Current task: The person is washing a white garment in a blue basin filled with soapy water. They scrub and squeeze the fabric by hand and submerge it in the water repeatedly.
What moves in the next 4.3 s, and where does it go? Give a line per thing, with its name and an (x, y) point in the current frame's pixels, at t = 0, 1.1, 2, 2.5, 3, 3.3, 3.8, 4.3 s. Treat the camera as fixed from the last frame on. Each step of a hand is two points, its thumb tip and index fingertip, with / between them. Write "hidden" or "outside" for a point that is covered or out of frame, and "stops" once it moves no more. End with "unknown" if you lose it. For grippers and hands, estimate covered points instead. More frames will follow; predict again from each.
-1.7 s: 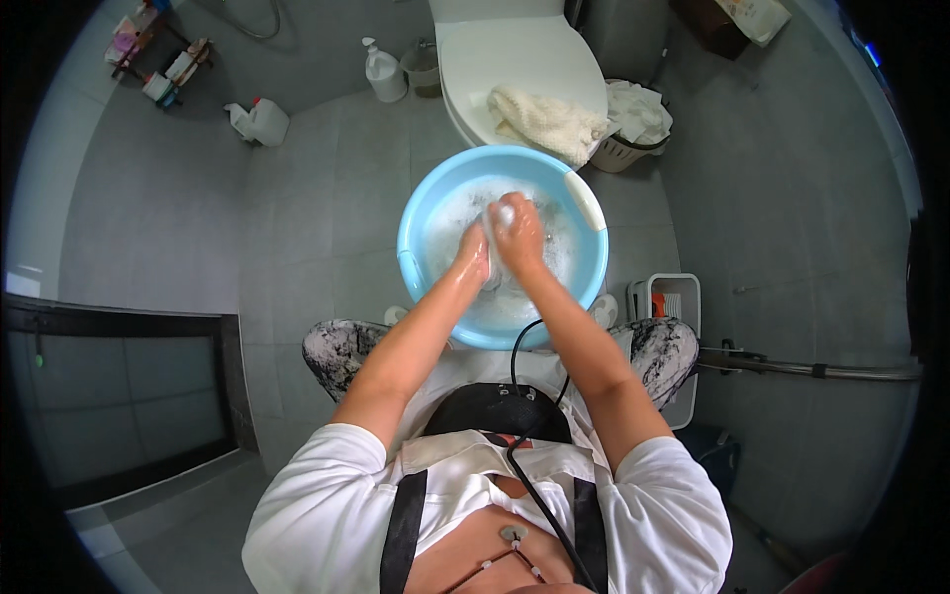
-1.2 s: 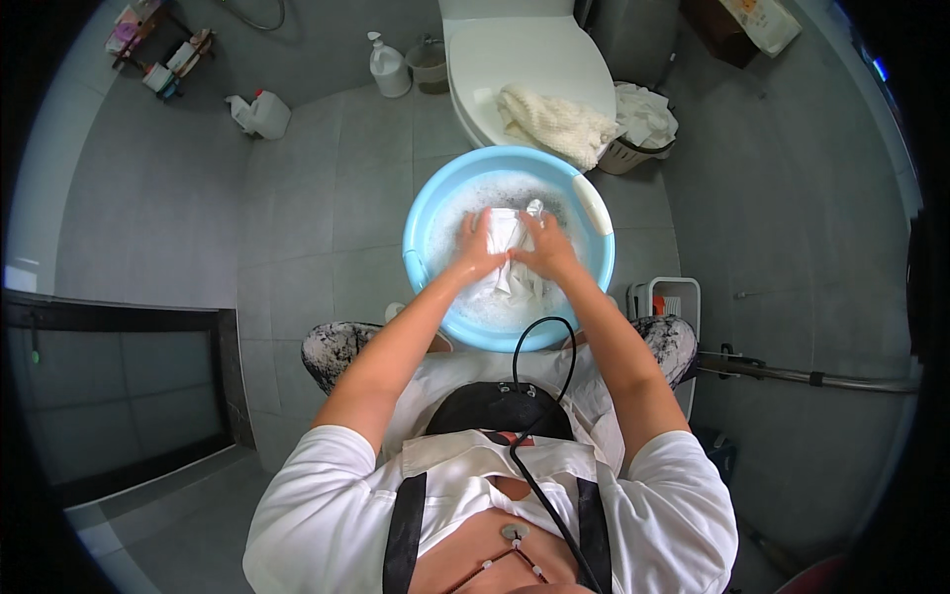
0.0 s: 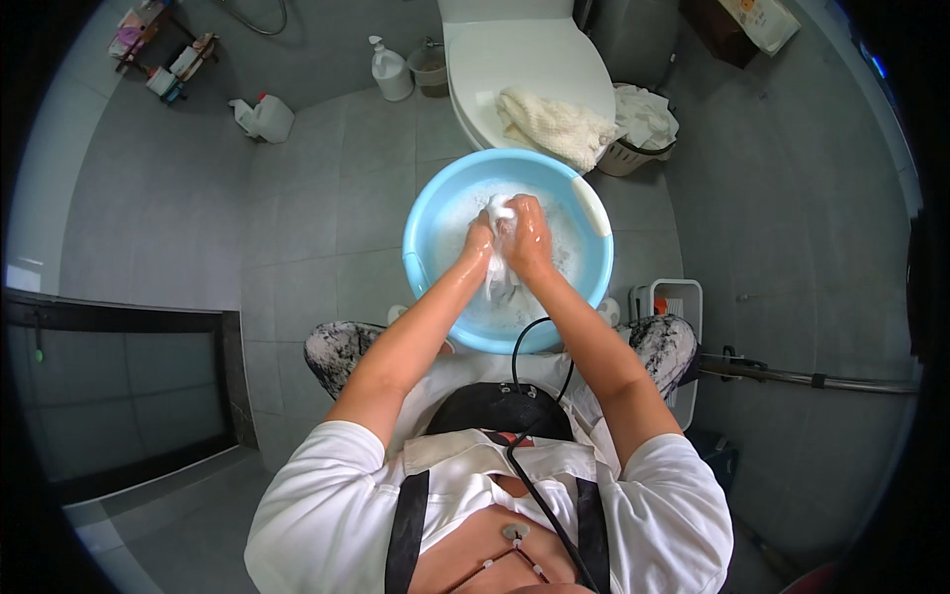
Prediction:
white garment: (502, 236) (511, 280) (510, 251) (506, 263) (509, 232) (514, 229) (518, 246) (510, 243)
left hand: (489, 204)/(506, 207) (493, 279)/(489, 262) (499, 253)/(483, 219) (491, 247)/(486, 238) (476, 199)/(496, 198) (501, 195)/(524, 200) (507, 216)/(526, 221) (501, 269)/(489, 221)
right hand: (503, 221)/(509, 208) (525, 269)/(519, 238) (520, 243)/(536, 212) (537, 231)/(536, 218) (529, 205)/(535, 192) (506, 214)/(512, 211) (522, 200)/(531, 197) (520, 264)/(525, 218)

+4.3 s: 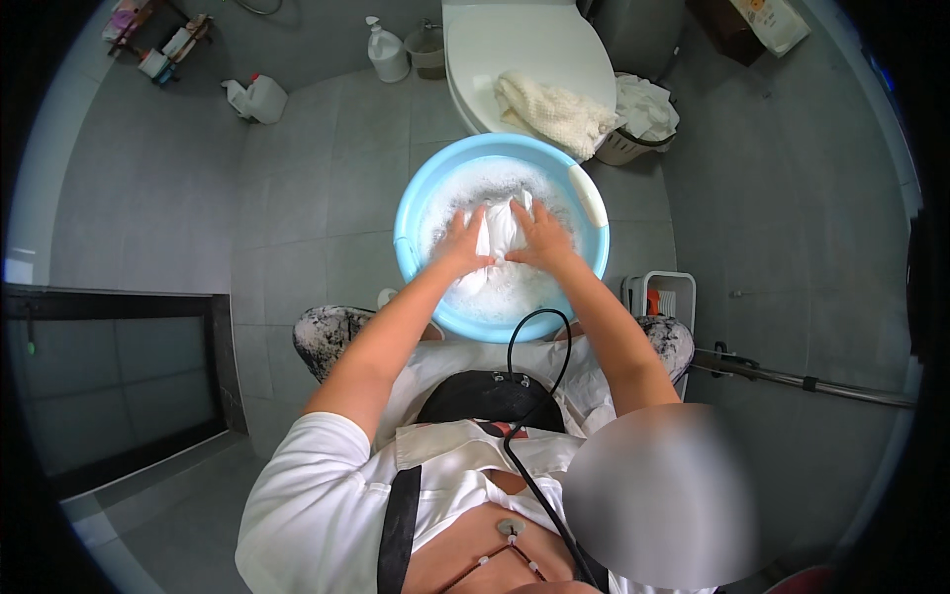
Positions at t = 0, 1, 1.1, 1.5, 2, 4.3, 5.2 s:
white garment: (502, 233) (499, 226) (496, 217) (509, 233) (507, 236) (503, 254) (482, 215)
left hand: (491, 260)/(480, 210) (464, 186)/(484, 187) (476, 185)/(492, 186) (489, 198)/(505, 199) (485, 205)/(492, 209) (479, 255)/(475, 226) (468, 171)/(473, 165)
right hand: (511, 256)/(518, 208) (521, 203)/(538, 186) (497, 222)/(517, 189) (517, 199)/(524, 195) (529, 198)/(539, 197) (528, 253)/(532, 222) (497, 261)/(517, 197)

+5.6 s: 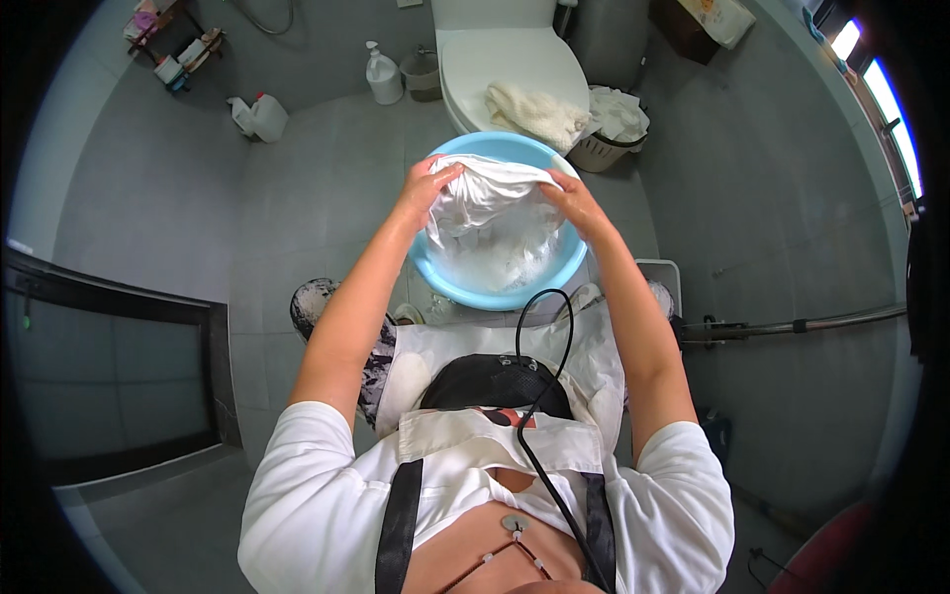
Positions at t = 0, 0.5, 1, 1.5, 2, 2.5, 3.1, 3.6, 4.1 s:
white garment: (488, 196) (475, 211) (498, 194) (484, 180) (483, 200) (486, 205) (493, 181) (500, 191) (453, 198)
left hand: (462, 163)/(462, 164) (455, 161)/(472, 169) (459, 188)/(476, 170) (457, 155)/(455, 154) (450, 151)/(480, 148) (440, 192)/(449, 175) (477, 173)/(504, 181) (448, 169)/(457, 154) (440, 159)/(453, 145)
right hand: (540, 184)/(532, 177) (527, 179)/(523, 182) (537, 178)/(527, 164) (521, 194)/(508, 177) (530, 190)/(532, 184) (532, 154)/(520, 149) (517, 148)/(514, 134) (577, 153)/(552, 150) (468, 192)/(465, 200)

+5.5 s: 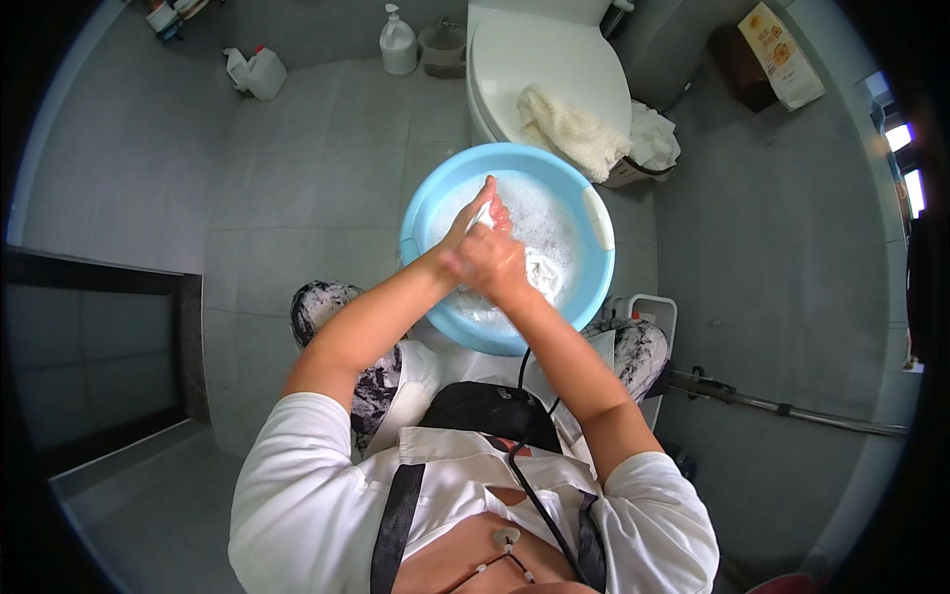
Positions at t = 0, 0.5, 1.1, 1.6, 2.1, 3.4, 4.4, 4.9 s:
white garment: (490, 238) (502, 255) (502, 249) (496, 251) (506, 238) (504, 252) (498, 265) (516, 244)
left hand: (487, 184)/(496, 208) (501, 194)/(515, 203) (475, 205)/(481, 211) (492, 199)/(493, 201) (506, 191)/(519, 200) (477, 216)/(483, 216) (509, 192)/(523, 205) (520, 198)/(538, 208)
right hand: (452, 251)/(468, 251) (508, 193)/(511, 200) (524, 211)/(533, 215) (519, 201)/(525, 198) (526, 197)/(533, 192) (520, 225)/(538, 211) (489, 215)/(498, 223) (524, 191)/(532, 205)

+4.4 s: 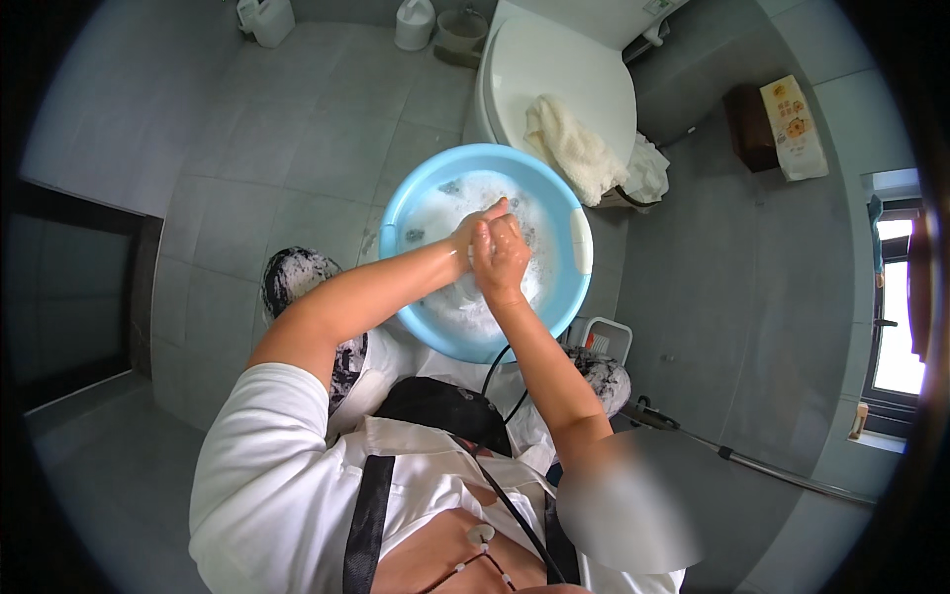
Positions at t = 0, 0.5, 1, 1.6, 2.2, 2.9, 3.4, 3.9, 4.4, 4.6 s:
white garment: (477, 272) (497, 254) (482, 261) (495, 234) (489, 228) (474, 270) (476, 248) (493, 252) (498, 246) (466, 280)
left hand: (500, 202)/(511, 217) (509, 209)/(524, 222) (473, 221)/(470, 222) (492, 182)/(510, 189) (479, 176)/(503, 193) (489, 199)/(507, 215) (481, 217)/(468, 203) (485, 218)/(484, 216) (495, 184)/(512, 196) (491, 191)/(510, 213)
right hand: (480, 222)/(487, 232) (516, 204)/(520, 218) (503, 233)/(520, 237) (509, 230)/(508, 230) (489, 227)/(501, 224) (496, 215)/(502, 208) (494, 243)/(509, 214) (518, 243)/(524, 233) (537, 203)/(537, 210) (487, 207)/(492, 206)

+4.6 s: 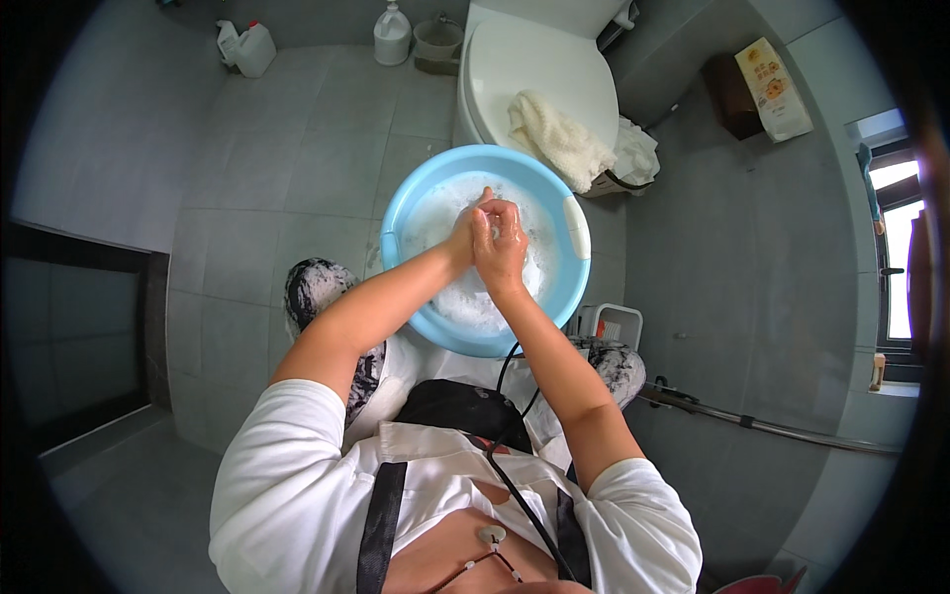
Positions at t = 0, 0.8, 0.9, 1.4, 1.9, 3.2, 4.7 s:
white garment: (472, 282) (500, 246) (493, 246) (480, 269) (504, 236) (493, 259) (489, 242)
left hand: (486, 195)/(506, 213) (473, 189)/(477, 193) (475, 204)/(477, 205) (473, 218)/(479, 220) (488, 195)/(502, 208) (491, 211)/(506, 223) (468, 211)/(473, 207)
right hand: (484, 209)/(488, 209) (544, 207)/(548, 201) (512, 227)/(530, 207) (499, 259)/(498, 252) (527, 223)/(518, 211) (509, 219)/(516, 223) (520, 218)/(524, 221)

